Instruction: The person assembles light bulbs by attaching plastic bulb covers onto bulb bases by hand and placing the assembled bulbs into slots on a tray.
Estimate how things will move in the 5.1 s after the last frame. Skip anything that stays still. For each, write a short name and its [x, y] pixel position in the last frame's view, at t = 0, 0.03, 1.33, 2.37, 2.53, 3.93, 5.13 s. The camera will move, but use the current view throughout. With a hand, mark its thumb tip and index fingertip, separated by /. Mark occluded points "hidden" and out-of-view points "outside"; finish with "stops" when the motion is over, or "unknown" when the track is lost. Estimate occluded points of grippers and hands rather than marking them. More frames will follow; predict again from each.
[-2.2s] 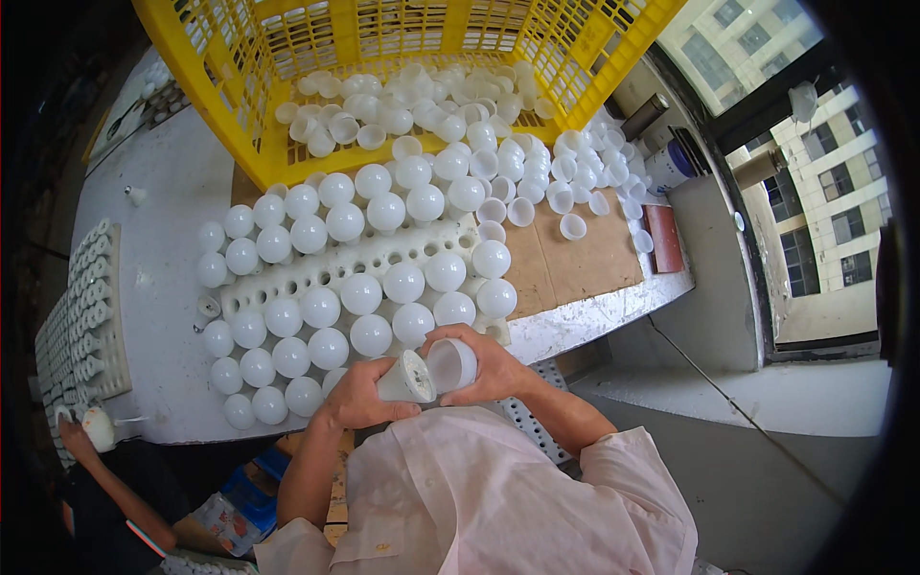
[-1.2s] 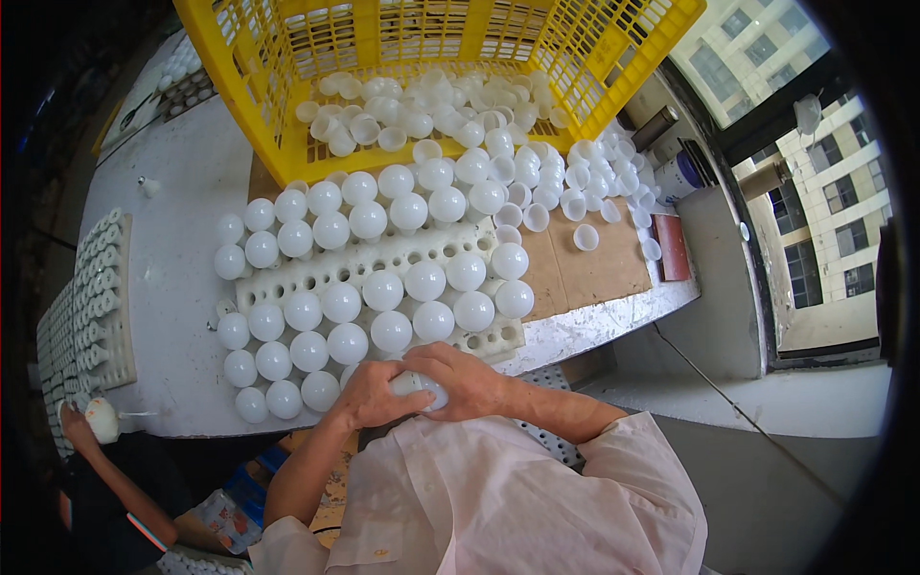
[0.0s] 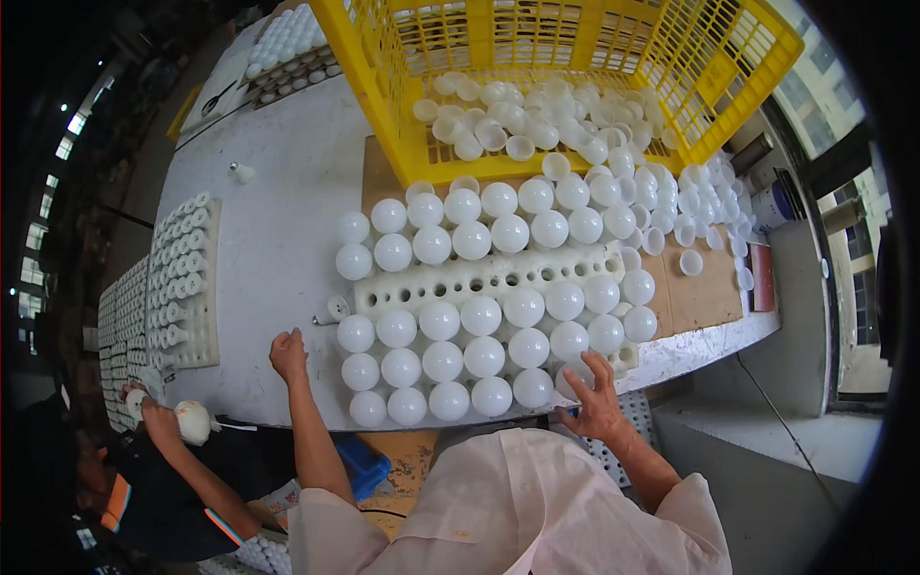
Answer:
white bulb base: [335, 309] [335, 309] [539, 368] [570, 384] [562, 392] hidden hidden
white plastic dome cover: [691, 262] [691, 262] [686, 305] [634, 374] [613, 395] [631, 376] [602, 382]
left hand: [297, 331]/[289, 328] [303, 330]/[291, 325] [543, 394]/[537, 358] [587, 415]/[584, 381] [578, 424]/[572, 391] [528, 372]/[523, 347] [335, 298]/[315, 293]
right hand: [573, 405]/[570, 376] [575, 405]/[574, 375] [668, 317]/[687, 292] [610, 404]/[610, 340] [589, 420]/[589, 361] [608, 397]/[606, 366] [637, 320]/[647, 290]

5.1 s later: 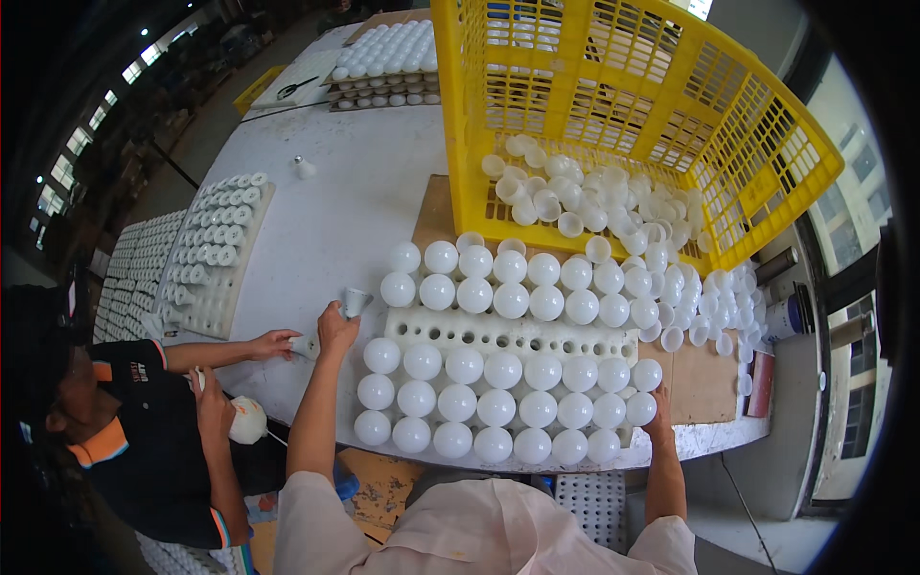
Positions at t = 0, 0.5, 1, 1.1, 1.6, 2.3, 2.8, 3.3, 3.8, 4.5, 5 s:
white bulb base: [354, 302] [328, 270] [538, 419] [566, 437] [584, 452] [553, 448] [578, 454] [568, 459] [560, 472] [647, 441] hidden
white plastic dome cover: hidden [696, 439] [626, 434] [616, 438] [618, 450] [666, 470] [612, 451] [590, 459] [579, 477] [659, 448] [626, 433]
left hand: [362, 317]/[344, 307] [360, 274]/[343, 269] [514, 445]/[529, 414] [542, 464]/[553, 431] [562, 480]/[568, 444] [524, 477]/[530, 431] [554, 487]/[564, 441] [546, 489]/[550, 450] [551, 493]/[545, 458] [465, 445]/[468, 434] [345, 436]/[327, 422]
right hand: [635, 404]/[650, 378] [685, 449]/[707, 438] [604, 459]/[623, 398] [594, 466]/[610, 402] [596, 479]/[607, 417] [628, 511]/[659, 426] [587, 482]/[601, 414] [569, 485]/[578, 424] [552, 490]/[564, 452] [633, 458]/[659, 429] [603, 460]/[627, 422]

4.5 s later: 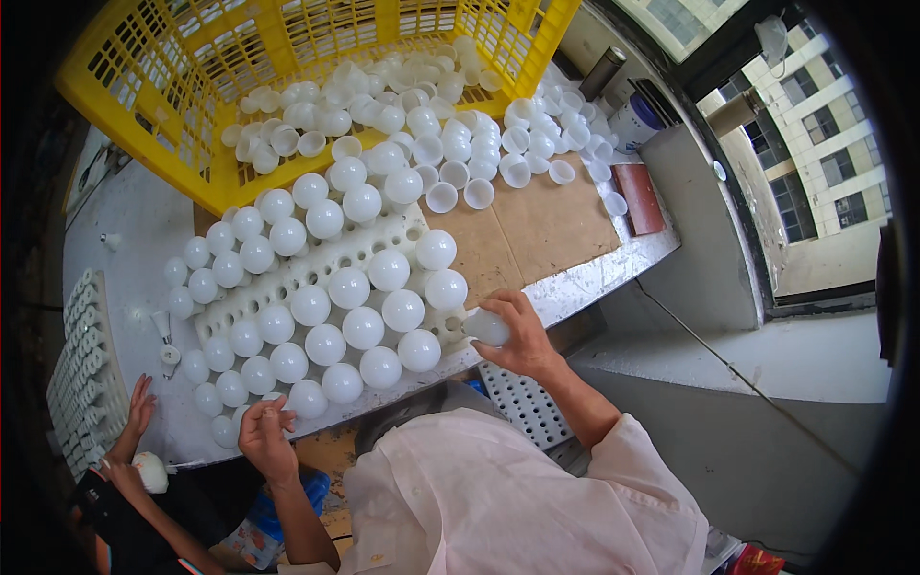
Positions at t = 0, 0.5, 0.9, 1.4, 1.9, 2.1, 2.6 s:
white plastic dome cover: [379, 368] [379, 368] [400, 344] [396, 351] [391, 352] [397, 359] [392, 378]
white plastic dome cover: [490, 326] [469, 314] [476, 309] [472, 322] [470, 320] [476, 328] [481, 345]
left hand: [272, 414]/[274, 402] [238, 449]/[221, 444] [271, 406]/[254, 398] [263, 404]/[247, 396] [243, 405]/[238, 395] [220, 375]/[229, 369] [219, 369]/[230, 369]
right hand: [479, 346]/[483, 303] [468, 354]/[469, 304] [462, 338]/[472, 311] [467, 336]/[474, 320] [488, 322]/[486, 307] [511, 290]/[511, 276] [460, 255]/[451, 255]

